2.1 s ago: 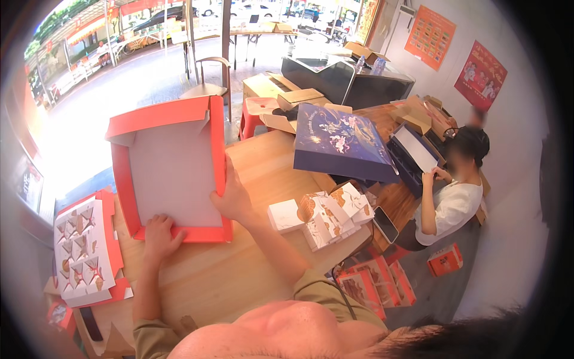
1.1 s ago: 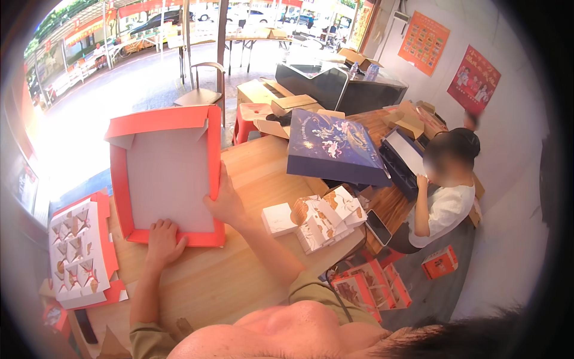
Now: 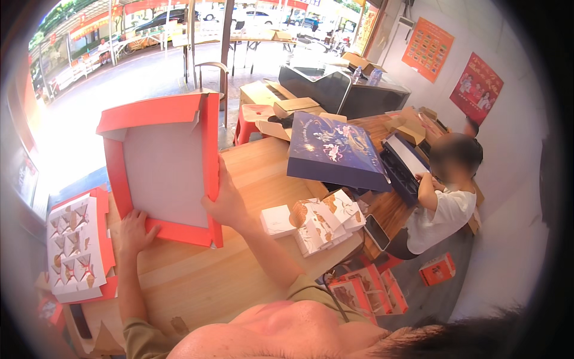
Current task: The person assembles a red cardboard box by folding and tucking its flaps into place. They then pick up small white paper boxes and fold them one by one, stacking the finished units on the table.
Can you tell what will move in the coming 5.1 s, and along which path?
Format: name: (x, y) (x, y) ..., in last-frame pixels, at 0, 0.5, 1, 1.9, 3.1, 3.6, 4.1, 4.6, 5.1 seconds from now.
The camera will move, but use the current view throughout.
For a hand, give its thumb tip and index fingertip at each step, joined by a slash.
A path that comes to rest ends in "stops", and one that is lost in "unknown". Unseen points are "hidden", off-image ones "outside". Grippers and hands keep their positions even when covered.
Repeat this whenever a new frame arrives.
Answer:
red cardboard box with white inside: (163, 172) (170, 172) (156, 177) (163, 201) (170, 198) stops
left hand: (157, 226)/(146, 215) (175, 232)/(176, 226) (194, 235)/(195, 221) (210, 258)/(204, 223) (174, 251)/(172, 240) (135, 230)/(130, 213) (133, 236)/(126, 207) (133, 228)/(127, 201) (137, 224)/(133, 199)
right hand: (208, 196)/(222, 156) (209, 192)/(224, 155) (194, 202)/(215, 167) (198, 207)/(216, 171) (197, 244)/(189, 233) (208, 235)/(204, 230) (209, 238)/(202, 233) (206, 237)/(199, 234) (203, 237)/(196, 233)

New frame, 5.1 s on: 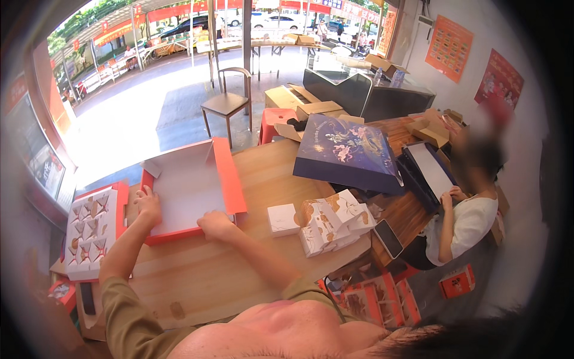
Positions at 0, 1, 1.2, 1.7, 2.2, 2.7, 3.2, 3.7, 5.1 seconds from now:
red cardboard box with white inside: (189, 193) (185, 176) (183, 176) (184, 173) (182, 170) (185, 175) (184, 192) (184, 193) (183, 198)
left hand: (154, 216)/(152, 193) (153, 217)/(144, 204) (165, 220)/(154, 207) (187, 220)/(186, 214) (194, 226)/(188, 218) (193, 223)/(188, 221) (191, 226)/(191, 224) (149, 226)/(144, 207) (138, 219)/(140, 212)
right hand: (213, 232)/(207, 228) (207, 189)/(223, 161) (209, 190)/(229, 159) (224, 184)/(235, 148) (223, 186)/(231, 149) (205, 203)/(203, 190) (209, 237)/(214, 232) stops

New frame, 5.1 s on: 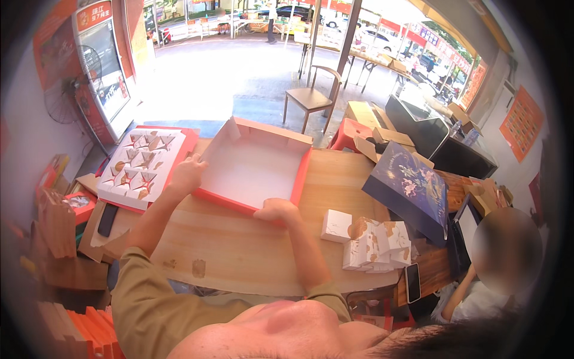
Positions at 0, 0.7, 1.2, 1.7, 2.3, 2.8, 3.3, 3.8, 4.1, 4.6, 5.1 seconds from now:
left hand: (199, 169)/(204, 164) (246, 202)/(238, 203) (246, 203)/(238, 203) (244, 204)/(235, 202) (232, 210)/(222, 207) (230, 209)/(222, 206) (280, 211)/(276, 200) (283, 216)/(277, 210) (286, 221)/(282, 210) (285, 212)/(279, 197) (284, 203)/(278, 191)
right hand: (258, 216)/(269, 215) (257, 211)/(270, 214) (290, 201)/(287, 201) (279, 204)/(284, 203) (280, 200)/(287, 191) (289, 190)/(300, 170) (288, 187)/(309, 169) (285, 187)/(309, 173) (291, 184)/(305, 178) (294, 176)/(308, 165) (290, 168)/(305, 161)

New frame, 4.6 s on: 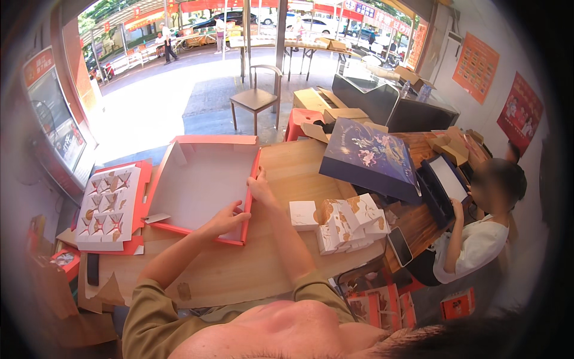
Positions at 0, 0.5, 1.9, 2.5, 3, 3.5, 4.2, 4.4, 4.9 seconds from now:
red cardboard box with white inside: (205, 188) (202, 184) (215, 187) (218, 189) (216, 193) (217, 187) (215, 187) stops
left hand: (249, 216)/(241, 203) (245, 207)/(238, 197) (212, 232)/(201, 214) (196, 247)/(199, 244) (210, 271)/(209, 252) (178, 213)/(170, 196) (143, 210)/(140, 199) (145, 225)/(142, 211) (148, 234)/(145, 219)
right hand: (250, 178)/(262, 164) (243, 172)/(257, 161) (259, 184)/(267, 163) (282, 179)/(280, 161) (274, 180)/(282, 163) (274, 193)/(278, 171) (268, 187)/(284, 170) (266, 187)/(281, 169) (270, 179)/(275, 168)

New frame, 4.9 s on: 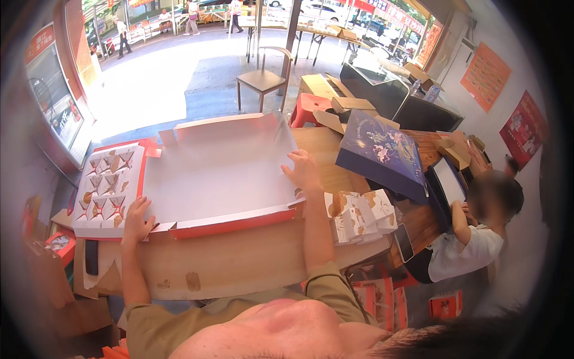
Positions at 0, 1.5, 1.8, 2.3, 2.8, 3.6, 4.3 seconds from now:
red cardboard box with white inside: (224, 175) (225, 181) (220, 179) (220, 185) (211, 197) (215, 194) (206, 201)
left hand: (151, 218)/(148, 203) (153, 219)/(152, 206) (152, 216)/(149, 198) (143, 217)/(141, 198) (133, 239)/(125, 220) (145, 250)/(145, 236) (145, 250)/(139, 238)
right hand: (283, 166)/(289, 155) (299, 218)/(306, 199) (284, 222)/(279, 209) (289, 238)/(287, 234) (276, 258)/(280, 237) (272, 254)/(264, 232) (254, 261)/(250, 238)

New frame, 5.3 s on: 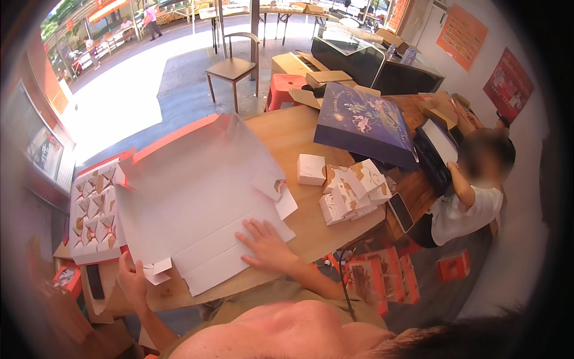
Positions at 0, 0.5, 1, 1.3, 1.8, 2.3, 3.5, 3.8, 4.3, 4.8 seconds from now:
red cardboard box with white inside: (203, 199) (201, 198) (199, 197) (202, 193) (197, 195) (190, 199) (210, 172) (217, 176) (215, 175) (211, 182)
left hand: (139, 263)/(128, 253) (139, 261)/(129, 248) (132, 250)/(135, 238) (128, 247)/(126, 231) (123, 240)/(120, 228) (118, 245)/(115, 233) (226, 241)/(234, 236) (253, 255)/(261, 254) (157, 205)/(147, 187) (137, 213)/(141, 209)
right hand: (244, 256)/(239, 232) (243, 256)/(238, 233) (243, 256)/(237, 232) (243, 256)/(238, 232) (243, 257)/(236, 233) (242, 257)/(236, 239) (246, 259)/(247, 231) (265, 246)/(269, 229) (272, 240)/(274, 226) (273, 243)/(274, 229)

